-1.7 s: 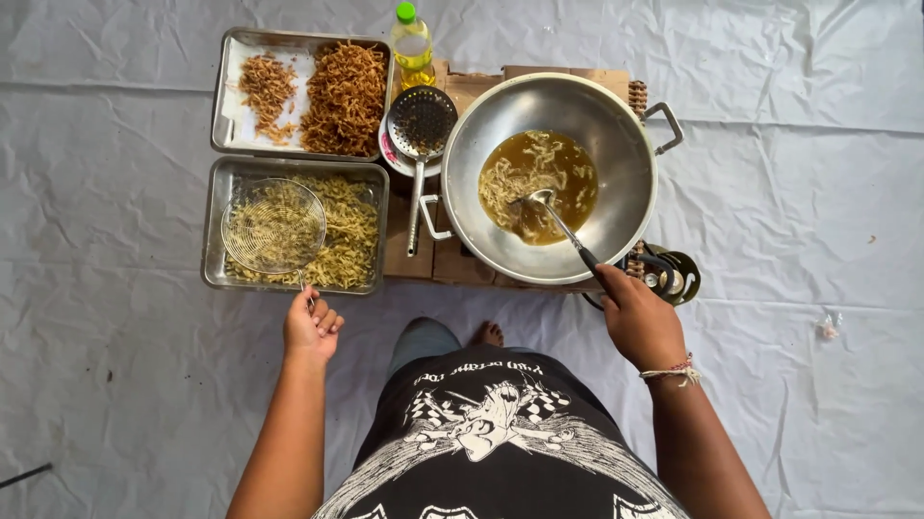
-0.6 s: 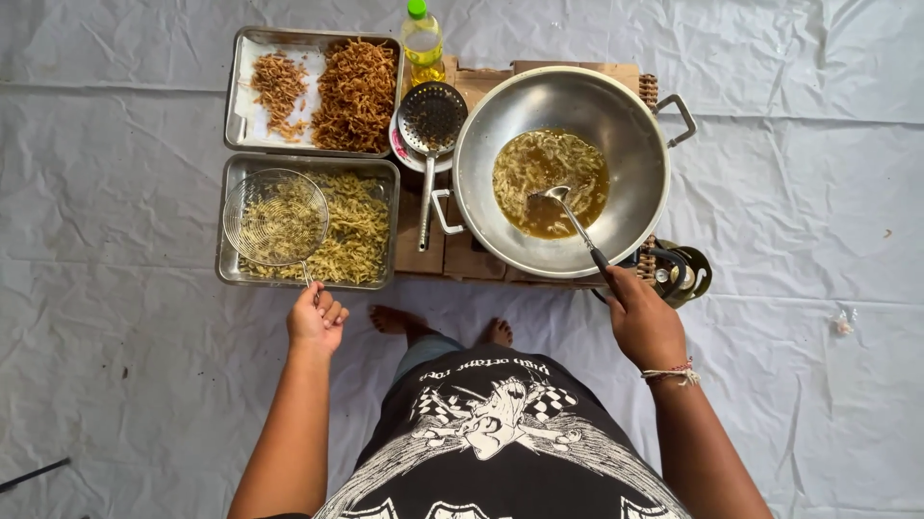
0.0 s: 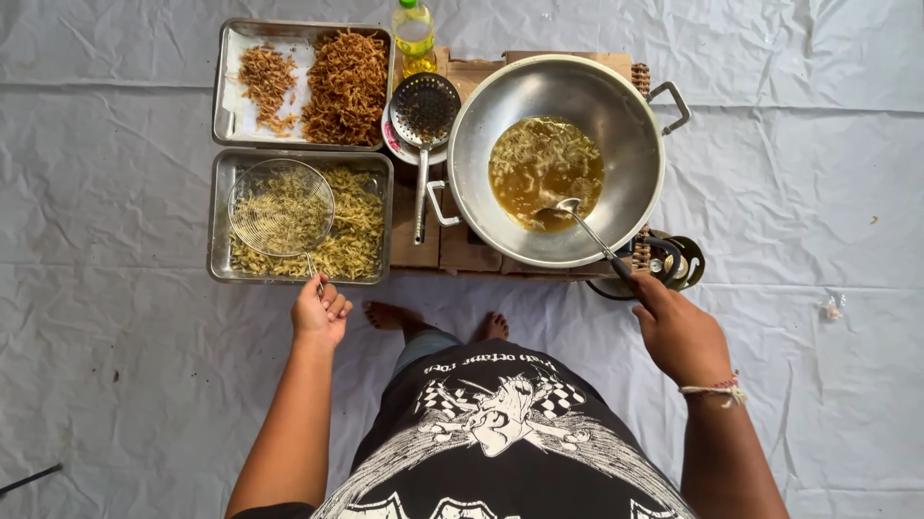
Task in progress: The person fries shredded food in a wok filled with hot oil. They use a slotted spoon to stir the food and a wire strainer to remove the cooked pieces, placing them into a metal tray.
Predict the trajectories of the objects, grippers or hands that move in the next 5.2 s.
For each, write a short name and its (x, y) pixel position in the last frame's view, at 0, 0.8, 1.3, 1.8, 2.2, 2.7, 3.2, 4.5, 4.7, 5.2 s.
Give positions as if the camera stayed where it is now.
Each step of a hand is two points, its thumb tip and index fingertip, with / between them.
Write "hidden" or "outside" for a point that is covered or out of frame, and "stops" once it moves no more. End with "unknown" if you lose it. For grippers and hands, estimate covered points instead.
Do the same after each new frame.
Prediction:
metal spatula with black handle: (592, 235) (605, 241) (596, 223) (584, 200) (581, 181) (635, 161) (614, 175) (571, 219) (580, 204) (641, 175)
right hand: (637, 309)/(635, 277) (654, 320)/(646, 288) (640, 300)/(630, 264) (622, 274)/(616, 240) (613, 253)/(611, 220) (648, 234)/(657, 215) (629, 236)/(633, 222) (602, 279)/(605, 260) (612, 273)/(615, 248) (641, 242)/(653, 220)

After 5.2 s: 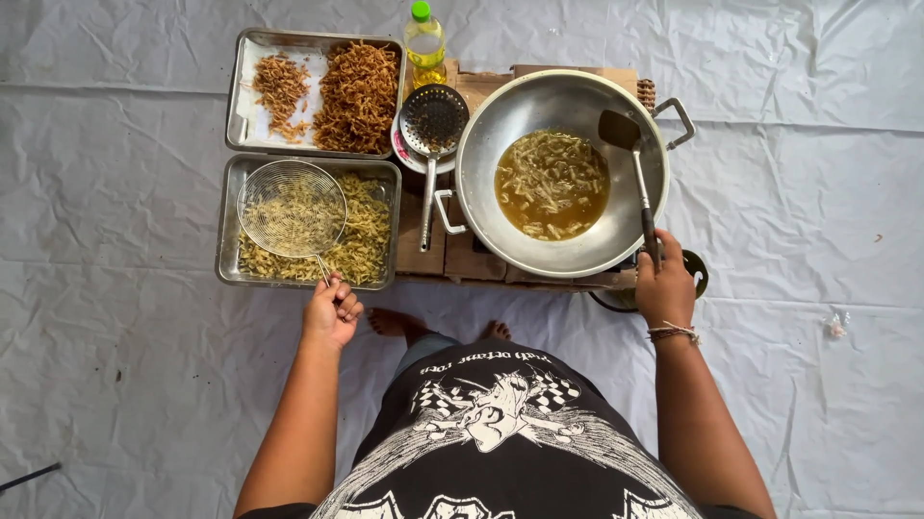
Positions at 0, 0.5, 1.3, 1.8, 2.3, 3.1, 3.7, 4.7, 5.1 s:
metal spatula with black handle: (642, 187) (604, 196) (572, 221) (574, 238) (586, 238) (635, 189) (592, 209) (564, 234) (575, 228)
right hand: (643, 254)/(655, 232) (613, 255)/(620, 236) (598, 279)/(599, 260) (614, 296)/(613, 277) (626, 304)/(625, 273) (642, 260)/(652, 237) (612, 274)/(618, 252) (611, 286)/(604, 272) (616, 289)/(613, 270)

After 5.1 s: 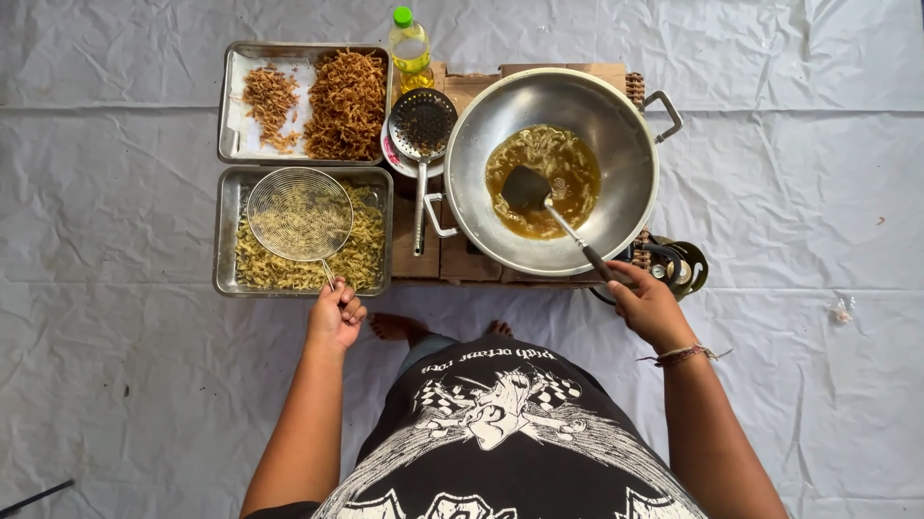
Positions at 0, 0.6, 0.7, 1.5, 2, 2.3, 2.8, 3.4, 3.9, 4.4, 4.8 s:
metal spatula with black handle: (566, 226) (639, 178) (635, 176) (567, 203) (549, 227) (552, 228) (625, 189) (608, 176) (575, 207) (563, 230) (570, 230)
right hand: (610, 285)/(606, 266) (648, 255)/(657, 231) (641, 251)/(652, 228) (596, 255)/(597, 240) (592, 272)/(584, 262) (594, 282)/(590, 265) (640, 267)/(646, 242) (624, 239)/(629, 219) (605, 264)/(605, 245) (608, 279)/(602, 266) (614, 287)/(610, 271)

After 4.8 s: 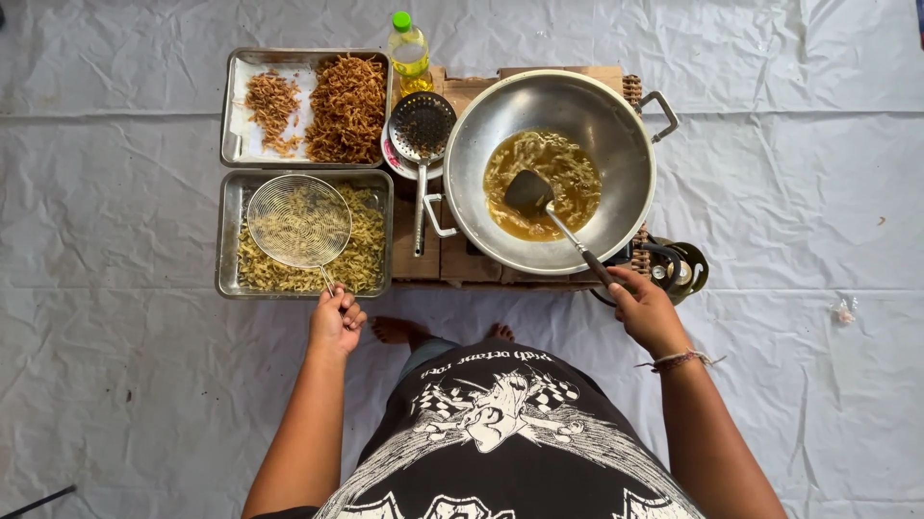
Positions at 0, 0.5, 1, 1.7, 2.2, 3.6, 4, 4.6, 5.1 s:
metal spatula with black handle: (566, 231) (614, 173) (624, 178) (593, 225) (564, 233) (582, 195) (561, 206) (551, 213) (577, 227)
right hand: (610, 286)/(606, 270) (641, 248)/(644, 222) (643, 243)/(648, 224) (629, 272)/(626, 262) (605, 279)/(599, 268) (607, 247)/(608, 234) (592, 253)/(592, 241) (592, 278)/(591, 252) (622, 290)/(618, 262)

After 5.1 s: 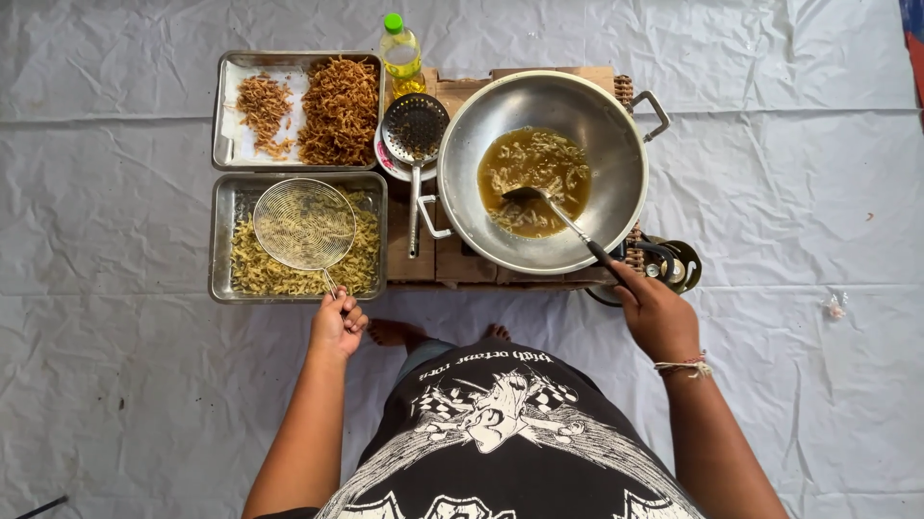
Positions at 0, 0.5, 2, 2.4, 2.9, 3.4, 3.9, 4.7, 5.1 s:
metal spatula with black handle: (572, 225) (637, 180) (557, 215) (558, 219) (585, 216) (637, 174) (602, 186) (562, 213) (560, 219)
right hand: (617, 287)/(613, 260) (660, 253)/(667, 233) (604, 255)/(599, 246) (606, 267)/(603, 251) (635, 277)/(633, 250) (661, 244)/(664, 221) (627, 247)/(631, 227) (607, 260)/(605, 248) (609, 268)/(607, 255)

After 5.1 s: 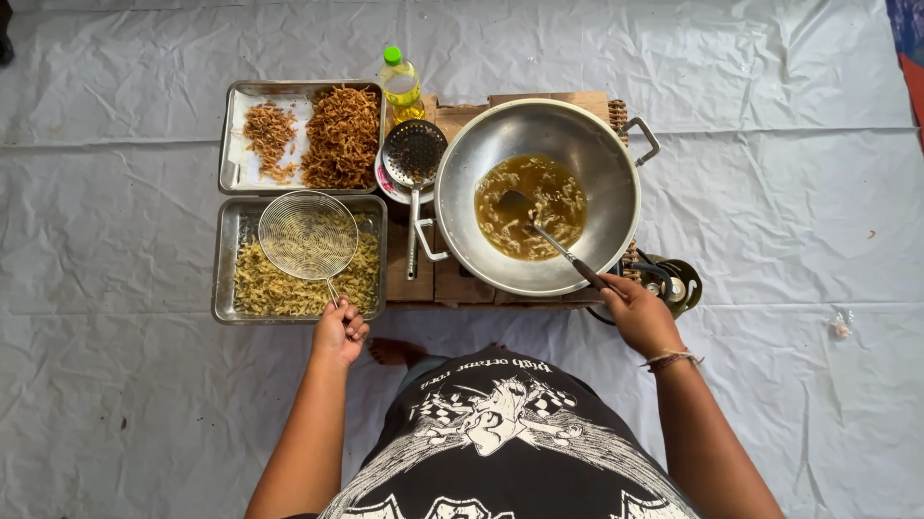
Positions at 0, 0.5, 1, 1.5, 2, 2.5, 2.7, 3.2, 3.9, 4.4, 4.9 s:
metal spatula with black handle: (553, 242) (557, 242) (619, 209) (594, 223) (568, 244) (556, 256) (552, 256) (578, 240) (607, 205) (573, 208) (562, 228)
right hand: (601, 291)/(600, 278) (611, 307)/(607, 279) (643, 276)/(647, 253) (621, 280)/(624, 263) (608, 293)/(607, 280) (601, 302)/(598, 289) (599, 307)/(597, 290) (630, 300)/(627, 277) (632, 262)/(635, 246) (604, 261)/(606, 245) (598, 275)/(598, 260)

